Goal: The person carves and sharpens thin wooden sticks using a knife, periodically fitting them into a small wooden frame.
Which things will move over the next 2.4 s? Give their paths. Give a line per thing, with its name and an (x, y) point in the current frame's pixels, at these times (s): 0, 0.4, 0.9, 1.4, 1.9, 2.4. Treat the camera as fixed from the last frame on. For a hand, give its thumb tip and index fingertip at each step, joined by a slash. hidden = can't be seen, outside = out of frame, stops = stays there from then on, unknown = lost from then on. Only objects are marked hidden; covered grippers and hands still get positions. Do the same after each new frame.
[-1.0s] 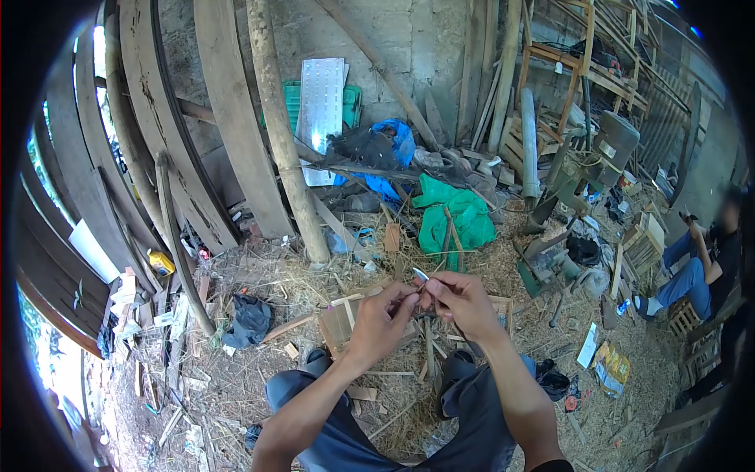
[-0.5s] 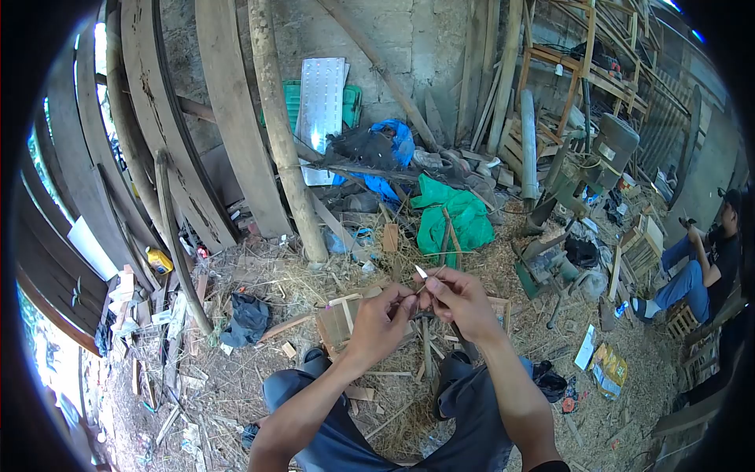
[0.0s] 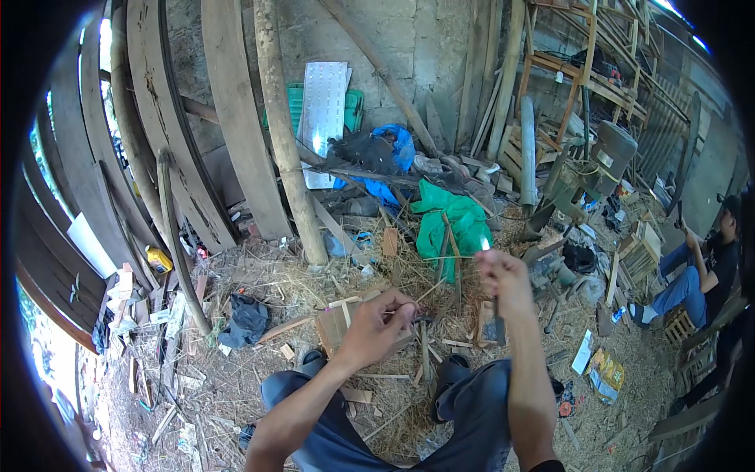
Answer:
small carving knife: (493, 293) (452, 308) (463, 303) (446, 309) (482, 297) (490, 294)
left hand: (411, 308)/(411, 309) (414, 300)/(419, 305) (422, 301)/(428, 306) (409, 299)/(416, 306) stops
right hand: (480, 259)/(471, 262) (436, 283)/(423, 284) (445, 278)/(436, 281) (430, 281)/(418, 281) (477, 258)/(466, 254) (483, 256)/(472, 253)

